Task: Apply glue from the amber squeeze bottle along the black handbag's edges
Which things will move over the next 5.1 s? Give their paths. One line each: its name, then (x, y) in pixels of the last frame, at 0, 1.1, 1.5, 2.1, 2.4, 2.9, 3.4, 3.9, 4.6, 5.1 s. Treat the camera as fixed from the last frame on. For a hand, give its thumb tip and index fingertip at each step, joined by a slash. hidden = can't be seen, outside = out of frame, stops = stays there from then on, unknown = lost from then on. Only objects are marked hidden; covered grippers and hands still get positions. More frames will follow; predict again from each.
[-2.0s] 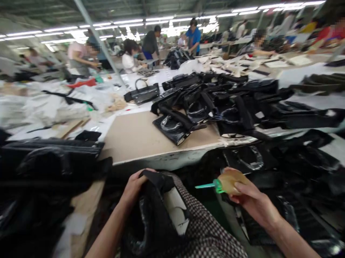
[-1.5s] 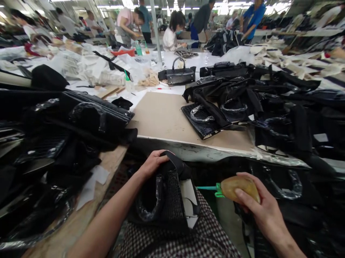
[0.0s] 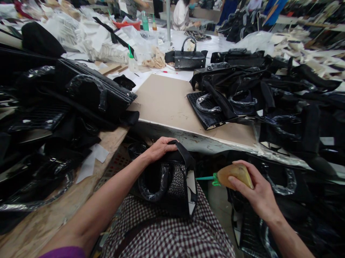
amber squeeze bottle with green nozzle: (233, 177) (232, 181) (230, 176) (232, 188) (230, 193) (232, 196) (228, 196) (228, 197) (232, 195) (230, 199)
left hand: (181, 148)/(179, 151) (181, 150)/(182, 151) (181, 149)/(182, 151) (182, 151)/(182, 152) (182, 154)/(184, 155) (182, 161)/(186, 160) (183, 171)/(187, 170) (178, 170)/(184, 169) (171, 171)/(177, 170) (170, 170)/(176, 169)
right hand: (230, 176)/(233, 164) (230, 181)/(233, 170) (227, 176)/(232, 164) (230, 187)/(231, 176) (228, 192)/(230, 183) (230, 193)/(232, 187) (227, 195)/(229, 187) (226, 197)/(229, 187) (229, 192)/(232, 185) (227, 196)/(228, 188)

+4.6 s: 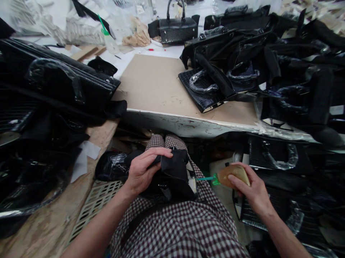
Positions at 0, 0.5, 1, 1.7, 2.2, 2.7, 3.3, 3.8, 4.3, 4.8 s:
amber squeeze bottle with green nozzle: (231, 177) (230, 181) (230, 181) (244, 173) (225, 159) (222, 159) (222, 160) (220, 163) (222, 168) (221, 166)
black textured handbag: (161, 176) (159, 176) (159, 175) (156, 162) (157, 159) (157, 157) (155, 160) (156, 162) stops
left hand: (164, 161)/(171, 160) (163, 161)/(170, 158) (163, 162)/(169, 159) (165, 164)/(171, 167) (163, 162)/(169, 160) (163, 160)/(169, 158) (165, 168)/(170, 166) (168, 173)/(169, 175) stops
right hand: (229, 175)/(231, 167) (227, 178)/(228, 170) (228, 179)/(229, 171) (244, 172)/(245, 163) (224, 156)/(227, 151) (220, 156)/(224, 151) (220, 159)/(226, 152) (218, 159)/(221, 157) (220, 163)/(219, 165) (219, 161)/(222, 160)

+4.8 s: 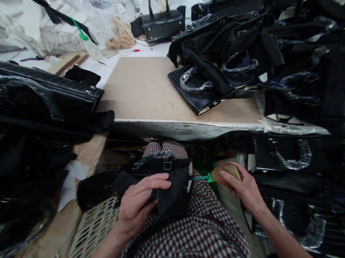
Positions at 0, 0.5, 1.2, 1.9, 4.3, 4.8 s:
black textured handbag: (148, 185) (149, 184) (148, 184) (137, 191) hidden hidden
left hand: (161, 199)/(162, 204) (162, 198)/(166, 200) (160, 198)/(164, 200) (152, 191)/(161, 186) unknown
right hand: (221, 170)/(225, 166) (222, 171)/(224, 170) (224, 176)/(224, 176) (225, 175)/(230, 167) unknown

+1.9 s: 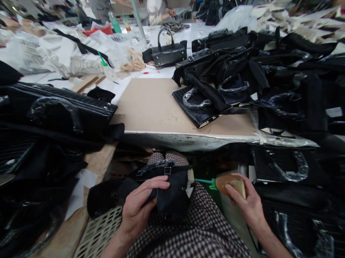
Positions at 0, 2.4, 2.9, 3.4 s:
amber squeeze bottle with green nozzle: (229, 186) hidden hidden (259, 182)
black textured handbag: (153, 190) hidden hidden (132, 241)

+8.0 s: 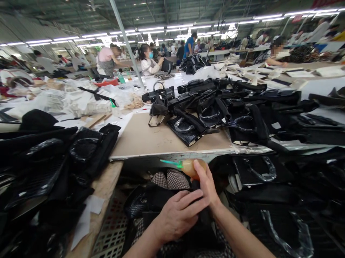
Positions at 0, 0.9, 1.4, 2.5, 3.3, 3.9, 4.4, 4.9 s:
amber squeeze bottle with green nozzle: hidden (230, 194) (221, 191) (228, 203) (234, 203) (233, 203) (228, 202) (235, 191)
black textured handbag: (164, 208) (168, 221) (168, 222) (168, 223) (169, 224) (159, 225) (156, 222) (158, 189)
left hand: (193, 210)/(204, 207) (176, 184)/(180, 182) (175, 184)/(180, 184) (177, 185)/(181, 185) (169, 185)/(173, 183) (152, 209)/(154, 199) (145, 210)/(150, 201) (152, 185)/(156, 178)

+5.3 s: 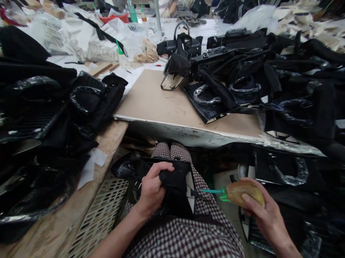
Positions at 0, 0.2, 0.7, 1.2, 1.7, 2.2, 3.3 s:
amber squeeze bottle with green nozzle: (242, 193) (237, 193) (227, 176) (227, 182) (227, 190) (230, 197) (230, 199)
right hand: (242, 193)/(242, 182) (236, 193)/(238, 180) (223, 179)/(230, 165) (222, 185)/(226, 169) (223, 193)/(227, 177) (226, 197)/(229, 183) (227, 197)/(229, 186)

